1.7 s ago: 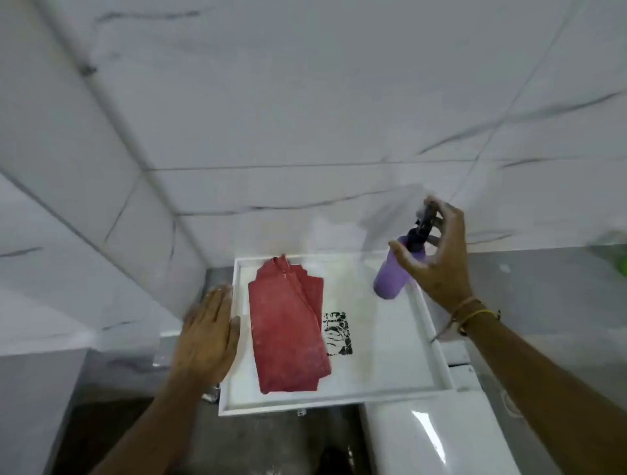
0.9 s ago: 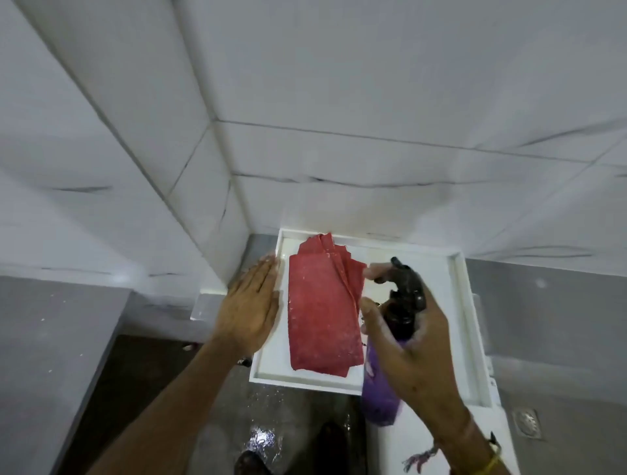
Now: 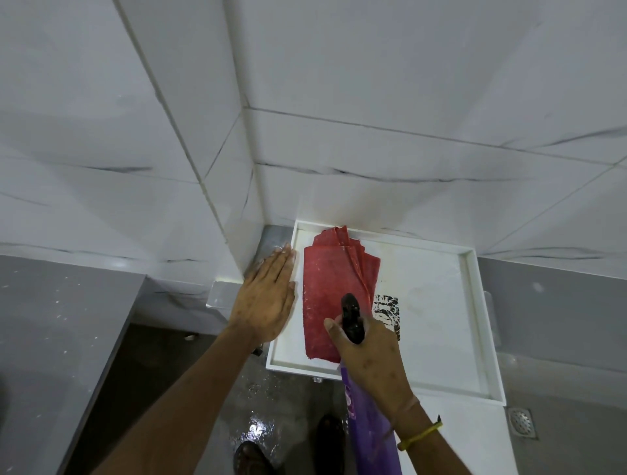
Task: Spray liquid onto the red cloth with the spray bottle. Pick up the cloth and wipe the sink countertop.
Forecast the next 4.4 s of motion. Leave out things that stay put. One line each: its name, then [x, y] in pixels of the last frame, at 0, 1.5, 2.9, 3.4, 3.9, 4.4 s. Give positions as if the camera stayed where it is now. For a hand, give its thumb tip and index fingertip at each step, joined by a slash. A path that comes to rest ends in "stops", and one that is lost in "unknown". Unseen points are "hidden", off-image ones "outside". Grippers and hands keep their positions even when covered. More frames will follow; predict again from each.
purple spray bottle: [365, 397] [376, 413] [498, 265] [509, 273] [509, 273] hidden
red cloth: [337, 292] [337, 292] [343, 299] [353, 284] [346, 307] outside
left hand: [294, 281]/[289, 248] [295, 283]/[289, 251] [336, 272]/[320, 272] [357, 260]/[353, 241] [335, 264]/[336, 213] unknown
right hand: [327, 317]/[336, 327] [335, 326]/[349, 344] [489, 239]/[519, 228] [503, 315]/[544, 305] [359, 284]/[330, 245] outside

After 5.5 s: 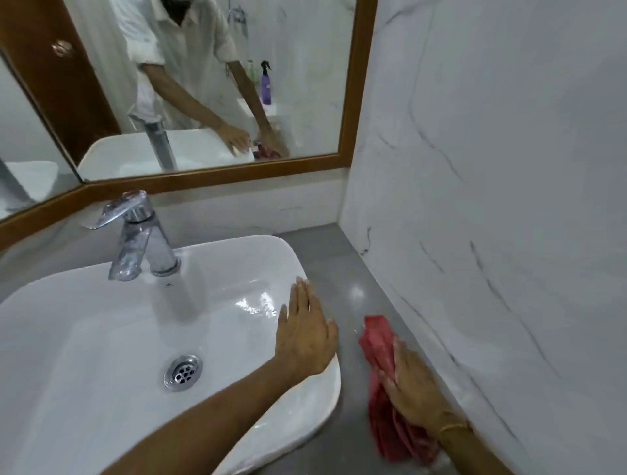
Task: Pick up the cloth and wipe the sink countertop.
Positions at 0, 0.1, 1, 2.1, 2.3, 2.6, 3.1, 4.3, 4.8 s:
red cloth: [390, 390] [376, 378] [379, 353] [356, 348] [383, 377] [390, 435] [334, 465] outside outside
left hand: [331, 315]/[307, 280] [328, 315]/[306, 279] [326, 315]/[307, 280] [323, 314]/[306, 280] [324, 316]/[306, 280] [324, 316]/[306, 280] [329, 327]/[306, 298] outside outside
right hand: [380, 369]/[400, 338] [362, 366]/[384, 340] [366, 346]/[365, 312] [319, 348]/[316, 317] [370, 377]/[360, 341] [376, 466]/[361, 409] outside/[326, 440] outside outside

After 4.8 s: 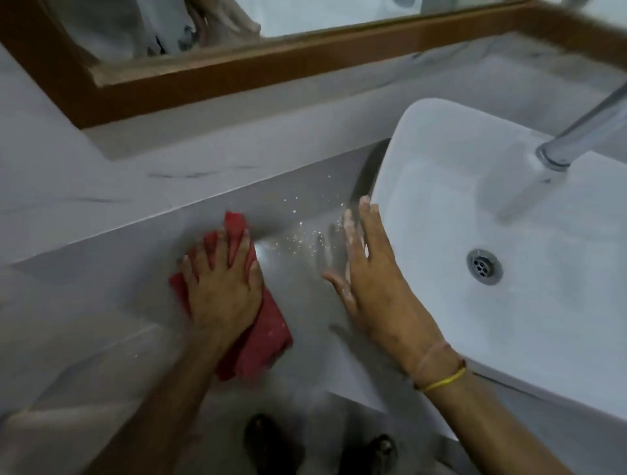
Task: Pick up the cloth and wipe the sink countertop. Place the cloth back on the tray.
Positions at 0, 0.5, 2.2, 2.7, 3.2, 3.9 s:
red cloth: [235, 302] [278, 288] [302, 285] [301, 294] outside outside
left hand: [252, 267]/[242, 239] [304, 271]/[291, 237] [280, 260]/[257, 241] [306, 275]/[284, 271] outside outside
right hand: [324, 269]/[349, 213] [326, 259]/[364, 209] [337, 380]/[351, 351] [303, 322]/[308, 322] outside unknown

